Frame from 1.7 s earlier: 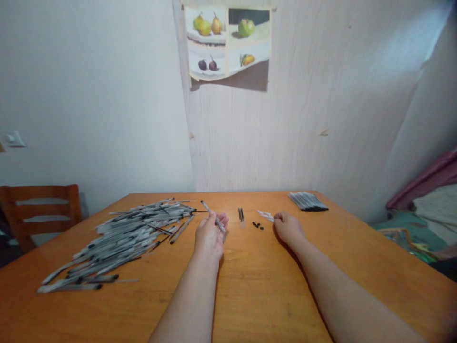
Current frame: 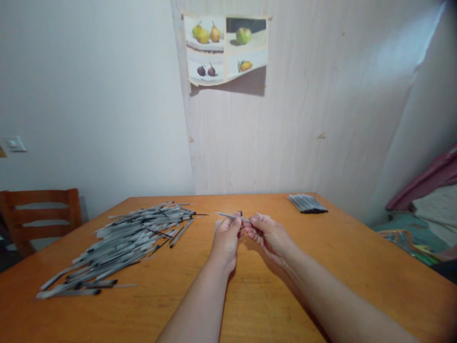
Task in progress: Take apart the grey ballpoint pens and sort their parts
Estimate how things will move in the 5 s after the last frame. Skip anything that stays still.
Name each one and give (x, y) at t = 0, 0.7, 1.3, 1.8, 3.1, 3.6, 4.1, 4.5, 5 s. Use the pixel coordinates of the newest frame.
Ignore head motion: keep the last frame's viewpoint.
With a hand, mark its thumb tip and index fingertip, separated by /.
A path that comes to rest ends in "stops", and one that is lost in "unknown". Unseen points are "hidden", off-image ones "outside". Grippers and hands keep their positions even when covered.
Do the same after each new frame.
translucent grey pen barrel: (232, 217) (228, 216) (228, 216) (228, 216) (227, 217) (226, 221) (223, 222) stops
small black pen tip: hidden hidden hidden hidden (244, 228) (245, 229) (262, 220) (267, 227) (265, 228)
left hand: (243, 217)/(242, 218) (235, 214)/(236, 218) (235, 214)/(234, 220) (234, 215)/(234, 221) (234, 216)/(234, 222) (228, 217)/(231, 221) (222, 218)/(225, 222) stops
right hand: (250, 219)/(251, 221) (248, 223)/(246, 232) (248, 221)/(243, 232) (243, 225)/(246, 231) (246, 226)/(245, 235) (245, 233)/(248, 232) (261, 222)/(262, 225) (268, 229)/(268, 232) (266, 227)/(265, 230)

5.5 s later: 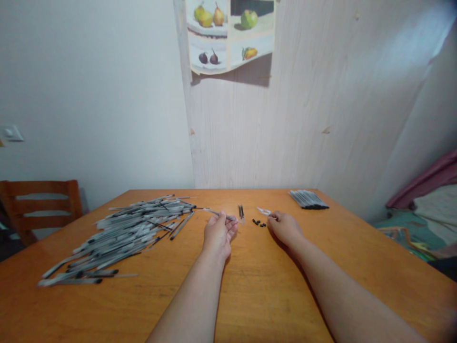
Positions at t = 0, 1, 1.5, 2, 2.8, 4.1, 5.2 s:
translucent grey pen barrel: (223, 215) (208, 211) (202, 213) (204, 211) (201, 211) (206, 210) (209, 222)
thin black ink refill: hidden (232, 221) (246, 212) (244, 214) stops
left hand: (224, 212)/(226, 216) (211, 208)/(213, 213) (206, 208)/(208, 211) (207, 207)/(210, 211) (204, 207)/(207, 209) (212, 215)/(210, 218) (208, 228)/(209, 229)
right hand: (271, 219)/(268, 222) (254, 230)/(254, 234) (260, 222)/(262, 228) (249, 219)/(253, 222) (246, 219)/(250, 222) (238, 240)/(239, 244) (237, 238)/(238, 243)

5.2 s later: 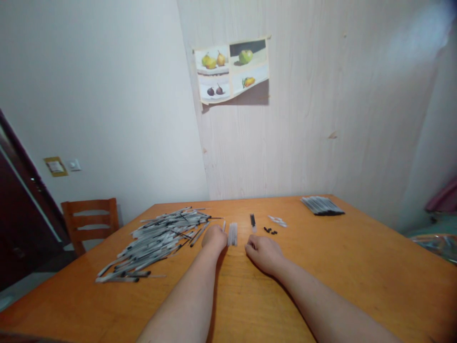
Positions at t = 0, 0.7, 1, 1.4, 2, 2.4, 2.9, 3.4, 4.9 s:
translucent grey pen barrel: (199, 234) (199, 234) (199, 234) (199, 234) (199, 234) (199, 234) (199, 234) (202, 232) (238, 211)
left hand: (223, 236)/(224, 237) (224, 235)/(226, 238) (225, 236)/(228, 239) (225, 235)/(228, 239) (220, 235)/(224, 239) (201, 235)/(203, 234) (197, 239)/(199, 238) (200, 239)/(200, 240) (247, 217)/(247, 216)
right hand: (250, 245)/(251, 250) (250, 246)/(252, 250) (250, 246)/(252, 251) (250, 246)/(251, 250) (250, 245)/(252, 251) (250, 246)/(253, 252) (250, 246)/(252, 252) (250, 246)/(252, 251) (251, 225)/(252, 234)

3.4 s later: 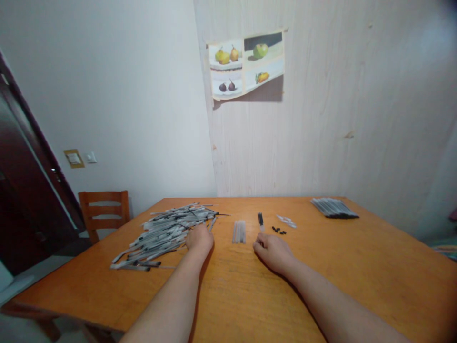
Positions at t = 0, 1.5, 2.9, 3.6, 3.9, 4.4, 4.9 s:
translucent grey pen barrel: (210, 228) (249, 206) (246, 206) stops
left hand: (208, 234)/(207, 235) (256, 214)/(256, 214) (257, 214)/(254, 218) stops
right hand: (258, 244)/(260, 249) (260, 223)/(260, 232) (261, 223)/(259, 231) (261, 224)/(258, 232) (262, 224)/(261, 231) (261, 224)/(261, 231) (260, 229)/(261, 232)

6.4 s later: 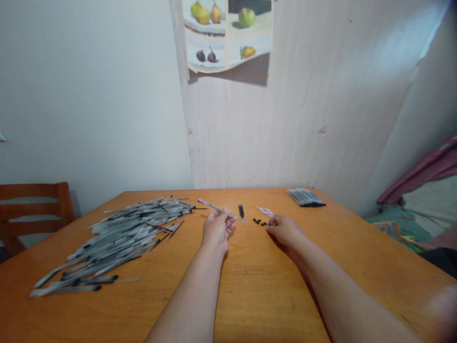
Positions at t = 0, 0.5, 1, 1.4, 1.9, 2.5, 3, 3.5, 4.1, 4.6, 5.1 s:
translucent grey pen barrel: (217, 210) (222, 210) (225, 210) (220, 209) (195, 210) (203, 209) stops
thin black ink refill: hidden hidden hidden (240, 221) (238, 215) (250, 214) stops
left hand: (227, 207)/(225, 213) (231, 208)/(229, 214) (236, 210)/(234, 216) (231, 208)/(228, 214) (201, 206)/(202, 210) (211, 201)/(210, 209) (212, 201)/(213, 209) (213, 201)/(213, 209) stops
right hand: (269, 230)/(271, 232) (260, 219)/(260, 224) (245, 226)/(247, 231) (249, 226)/(251, 233) (256, 225)/(257, 230) (257, 223)/(259, 226) (252, 219)/(254, 223) (249, 219)/(253, 224) (248, 221)/(252, 226) (255, 216)/(255, 219) (257, 210)/(256, 206)

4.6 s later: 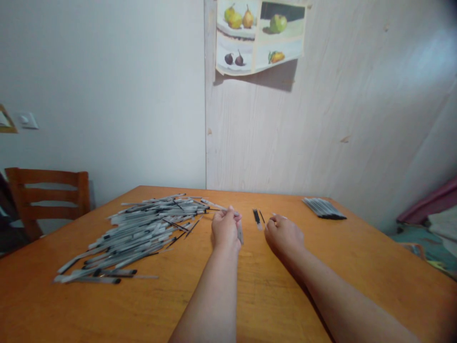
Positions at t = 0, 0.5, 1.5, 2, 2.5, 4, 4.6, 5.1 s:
translucent grey pen barrel: (222, 209) (223, 208) (226, 208) (236, 208) (254, 218) (251, 228) (250, 230) (244, 228)
left hand: (233, 204)/(231, 211) (235, 203)/(234, 212) (237, 207)/(236, 213) (251, 211)/(247, 218) (241, 202)/(250, 207) (209, 206)/(215, 206) stops
right hand: (272, 222)/(271, 226) (275, 216)/(272, 211) (266, 218)/(264, 214) (261, 211)/(259, 218) (263, 224)/(260, 232) (255, 237)/(259, 252) (255, 238)/(254, 238) (248, 234)/(249, 236)

